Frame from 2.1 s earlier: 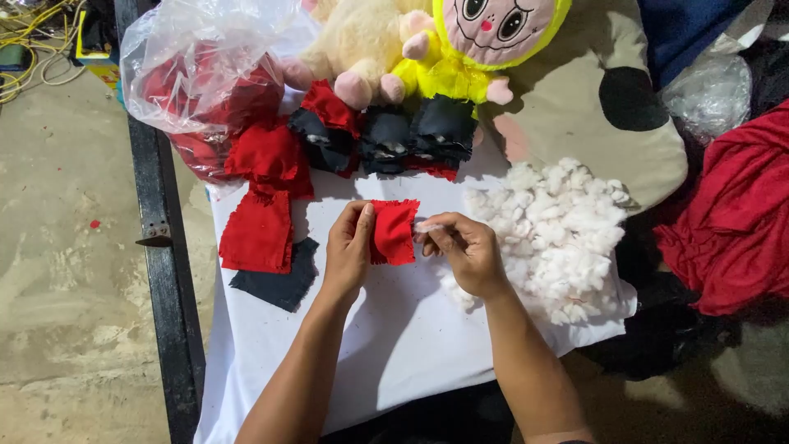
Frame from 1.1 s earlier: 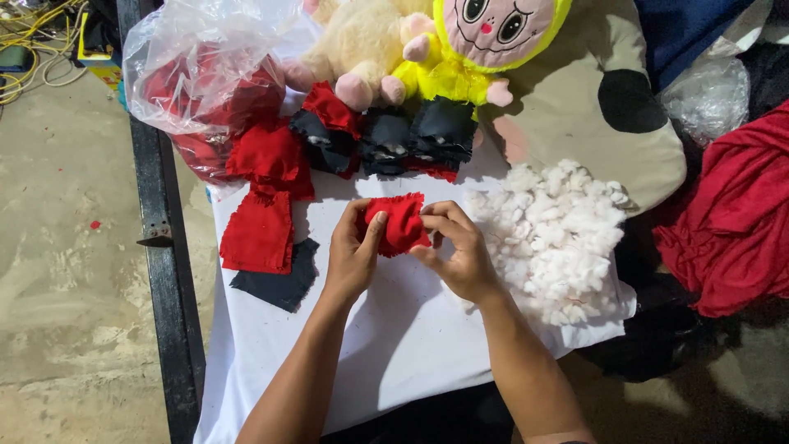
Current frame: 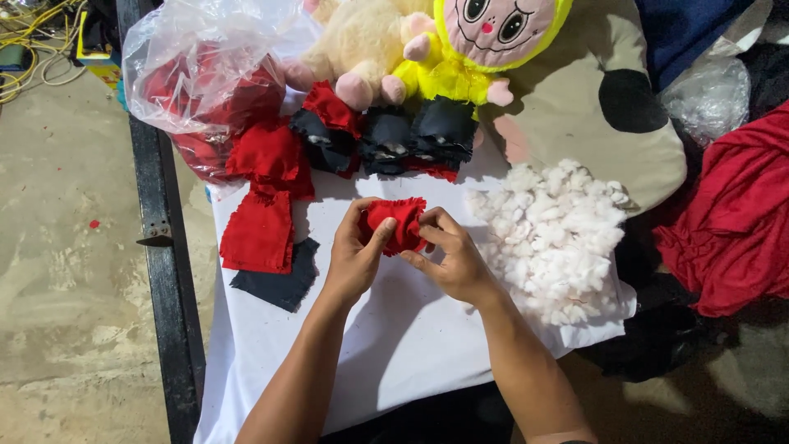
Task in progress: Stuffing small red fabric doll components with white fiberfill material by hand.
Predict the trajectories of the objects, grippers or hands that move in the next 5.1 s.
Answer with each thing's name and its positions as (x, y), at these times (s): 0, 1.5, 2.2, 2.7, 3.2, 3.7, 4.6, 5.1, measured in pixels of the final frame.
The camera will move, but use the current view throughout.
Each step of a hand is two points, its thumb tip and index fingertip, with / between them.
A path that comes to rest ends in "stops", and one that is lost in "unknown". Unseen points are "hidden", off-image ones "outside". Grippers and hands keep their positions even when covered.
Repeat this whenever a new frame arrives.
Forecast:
left hand: (393, 219)/(388, 203) (403, 224)/(400, 204) (399, 222)/(392, 205) (398, 222)/(392, 204) (389, 217)/(391, 206) (381, 214)/(392, 206) stops
right hand: (399, 252)/(410, 247) (414, 242)/(422, 256) (407, 243)/(418, 251) (408, 240)/(423, 252) (410, 243)/(425, 260) (401, 244)/(425, 248) (406, 244)/(424, 257) (403, 241)/(421, 252)

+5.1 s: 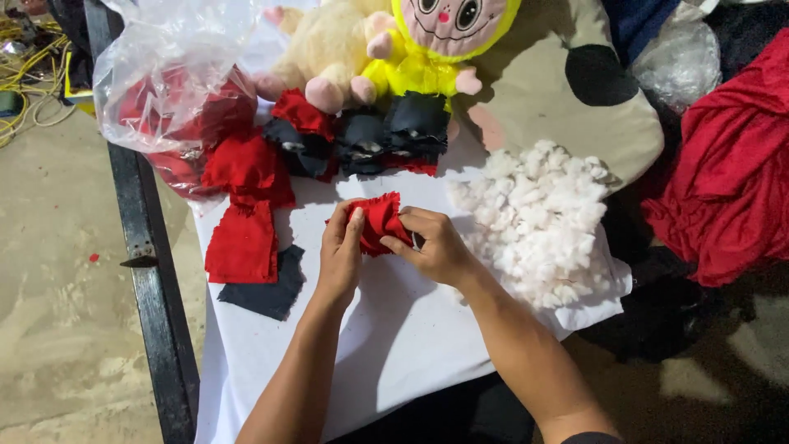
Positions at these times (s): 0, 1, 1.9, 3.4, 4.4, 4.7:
small red fabric pouch: (376, 223) (362, 222) (372, 233) (348, 234) stops
left hand: (355, 209)/(370, 203) (326, 208)/(349, 198) (338, 206)/(363, 202) (320, 204)/(343, 202) stops
right hand: (382, 235)/(402, 244) (377, 244)/(386, 247) (381, 249)/(394, 266) (386, 249)/(400, 230) (392, 251)/(385, 241) (400, 234)/(395, 225)

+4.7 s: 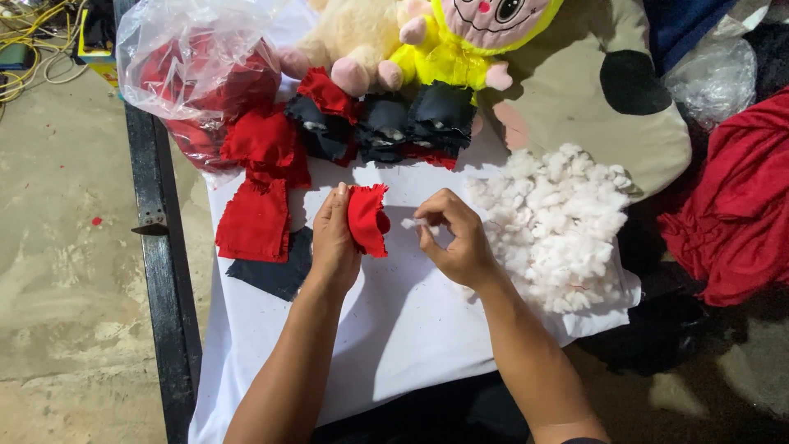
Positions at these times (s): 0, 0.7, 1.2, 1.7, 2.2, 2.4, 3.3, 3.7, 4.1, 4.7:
small red fabric pouch: (366, 220) (381, 223) (386, 224) (400, 217) (403, 207) (402, 207) (403, 202) (400, 205) (398, 217) (401, 222)
left hand: (339, 188)/(362, 193) (348, 189)/(365, 200) (355, 191)/(371, 197) (383, 200)/(358, 175) (410, 224)/(401, 219) (404, 223)/(401, 219) (400, 211)/(400, 216) (394, 208)/(395, 215) (398, 212)/(399, 217) (400, 218)/(400, 205)
right hand: (418, 225)/(414, 216) (413, 232)/(420, 230) (408, 238)/(415, 213) (419, 224)/(430, 203) (420, 219)/(435, 212) (414, 219)/(425, 220) (417, 214)/(425, 213) (401, 230)/(412, 220) (405, 220)/(408, 224) (414, 216)/(419, 199)

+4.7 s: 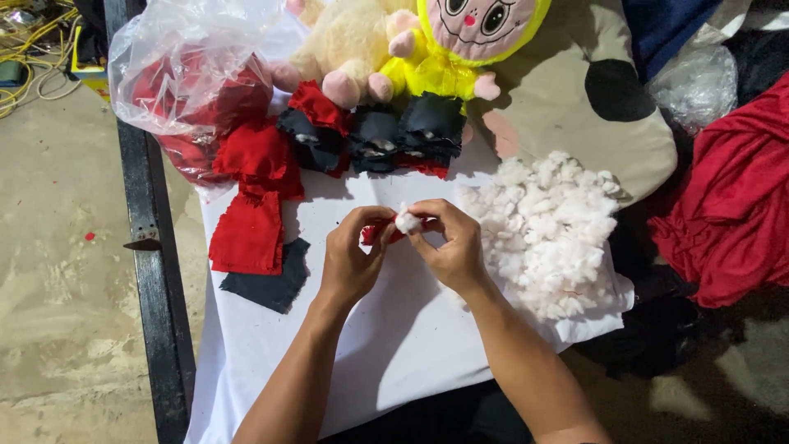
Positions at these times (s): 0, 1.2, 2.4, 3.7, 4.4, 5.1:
small white fiberfill tuft: (407, 221) (400, 241) hidden (400, 220) hidden hidden
left hand: (391, 228)/(391, 216) (392, 223)/(405, 223) (391, 222)/(406, 221) (378, 217)/(393, 213) (380, 219)/(396, 215) (390, 224)/(404, 214)
right hand: (406, 226)/(410, 209) (398, 255)/(394, 248) (407, 237)/(409, 234) (398, 230)/(401, 218) (375, 257)/(393, 246) (395, 230)/(402, 232)

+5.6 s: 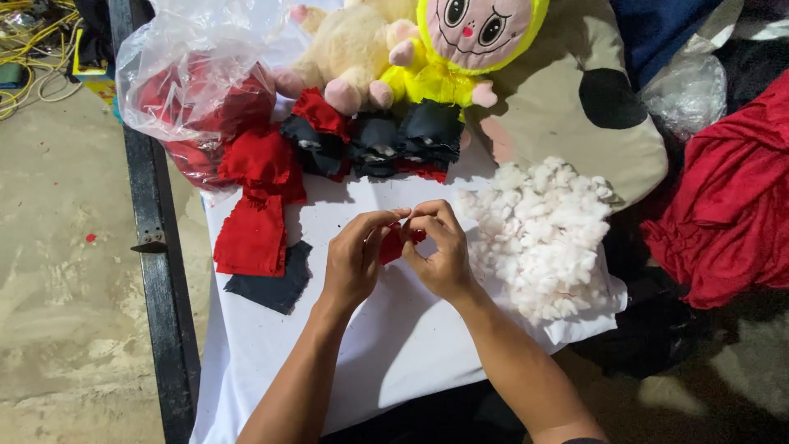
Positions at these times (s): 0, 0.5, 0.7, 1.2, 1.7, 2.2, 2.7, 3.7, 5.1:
small red fabric pouch: (394, 244) (394, 247) (395, 242) (394, 249) (394, 236) (393, 243) (386, 230) stops
left hand: (388, 225)/(403, 218) (382, 225)/(399, 218) (378, 222)/(395, 216) (383, 225)/(400, 220) (375, 218)/(377, 203) (380, 219)/(388, 226) (381, 222)/(357, 195) (379, 221)/(383, 204) (359, 214)/(368, 204)
right hand: (405, 236)/(406, 236) (378, 265)/(395, 255) (385, 259)/(398, 238) (376, 268)/(389, 258) (391, 256)/(401, 246) (377, 261)/(401, 265) (386, 250)/(401, 263) (399, 248)/(396, 262) (393, 243)/(385, 226)

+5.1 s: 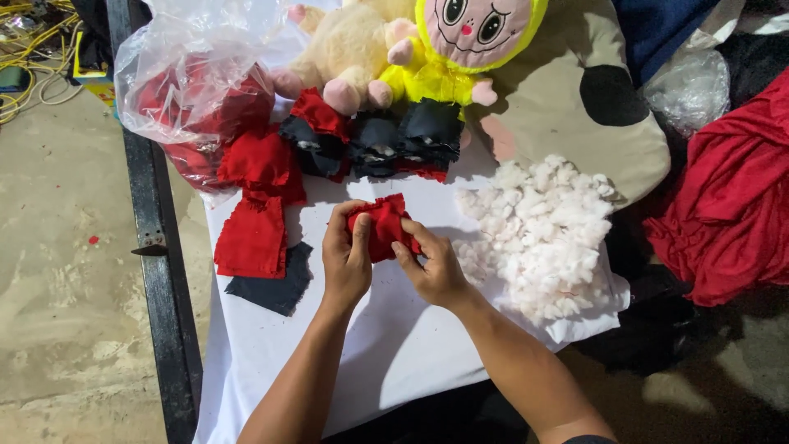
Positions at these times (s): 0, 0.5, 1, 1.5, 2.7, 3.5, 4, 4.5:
small red fabric pouch: (382, 227) (381, 227) (385, 233) (386, 231) (384, 241) (380, 237) (384, 243) (383, 232)
left hand: (360, 215)/(369, 205) (361, 215)/(371, 206) (366, 217)/(374, 207) (372, 218)/(373, 205) (370, 217)/(377, 215) (360, 212)/(372, 212) (374, 219)/(383, 218) (361, 211)/(372, 210)
right hand: (395, 244)/(387, 227) (398, 248)/(386, 215) (392, 252)/(390, 256) (387, 247)/(399, 248) (386, 264)/(399, 271) (393, 256)/(403, 270) (397, 268)/(398, 278) (385, 249)/(393, 252)

